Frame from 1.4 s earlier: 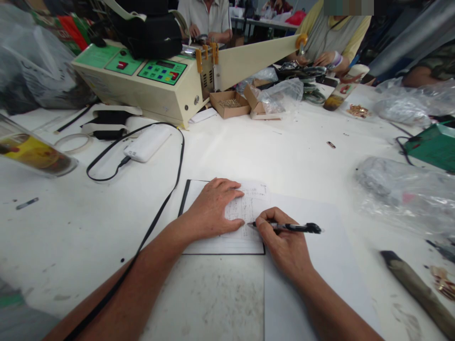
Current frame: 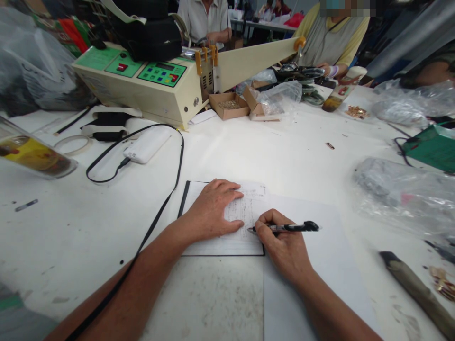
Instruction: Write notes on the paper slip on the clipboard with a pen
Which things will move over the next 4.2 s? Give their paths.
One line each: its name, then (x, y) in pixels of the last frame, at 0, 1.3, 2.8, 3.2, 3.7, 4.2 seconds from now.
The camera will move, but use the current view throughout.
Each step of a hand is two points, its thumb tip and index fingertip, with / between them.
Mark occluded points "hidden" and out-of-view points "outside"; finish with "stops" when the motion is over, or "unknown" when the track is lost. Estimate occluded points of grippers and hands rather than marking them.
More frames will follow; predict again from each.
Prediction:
left hand: (241, 224)/(244, 198) (241, 223)/(244, 198) (240, 223)/(244, 199) (240, 223)/(244, 198) (237, 221)/(243, 198) (229, 220)/(237, 196)
right hand: (258, 223)/(262, 235) (259, 223)/(263, 234) (258, 224)/(263, 235) (260, 221)/(264, 233) (266, 209)/(256, 216) (259, 208)/(255, 221)

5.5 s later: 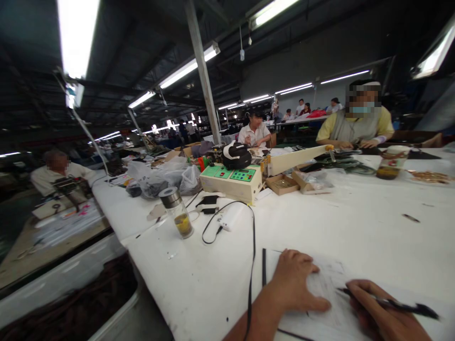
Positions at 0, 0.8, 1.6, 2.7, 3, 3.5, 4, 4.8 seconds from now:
black and clear pen: (386, 302) (366, 276) (364, 274) stops
left hand: (330, 314)/(321, 274) (324, 291)/(322, 265) (327, 293)/(323, 264) stops
right hand: (346, 281)/(345, 294) (336, 261)/(335, 263) (335, 265)/(338, 274) stops

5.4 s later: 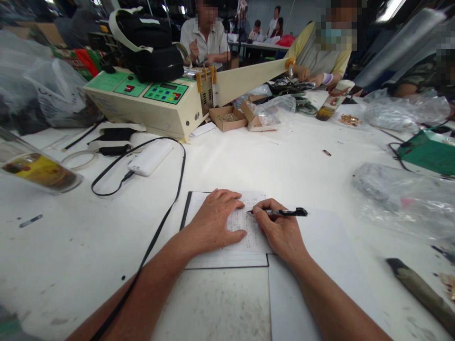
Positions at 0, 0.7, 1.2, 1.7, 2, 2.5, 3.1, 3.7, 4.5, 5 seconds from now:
right hand: (255, 207)/(257, 215) (255, 208)/(256, 216) (256, 207)/(257, 215) (255, 208)/(257, 216) (255, 208)/(257, 217) (254, 209)/(256, 219) (257, 209)/(259, 219) (256, 210)/(259, 219) (256, 218)/(257, 224) (256, 219)/(257, 225)

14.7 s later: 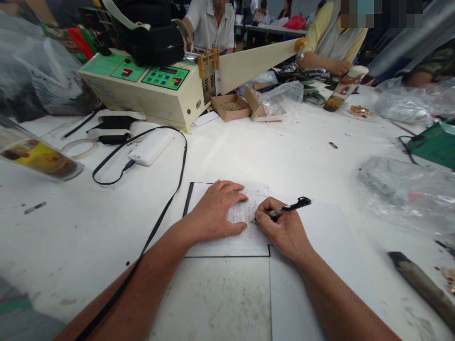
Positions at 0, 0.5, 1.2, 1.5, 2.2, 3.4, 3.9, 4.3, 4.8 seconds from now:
black and clear pen: (282, 210) (281, 211) (281, 210) (281, 210) (283, 211) (288, 229) stops
right hand: (258, 214)/(260, 220) (258, 215)/(260, 221) (258, 214)/(260, 220) (258, 214)/(260, 220) (258, 214)/(260, 221) (260, 225)/(263, 234) stops

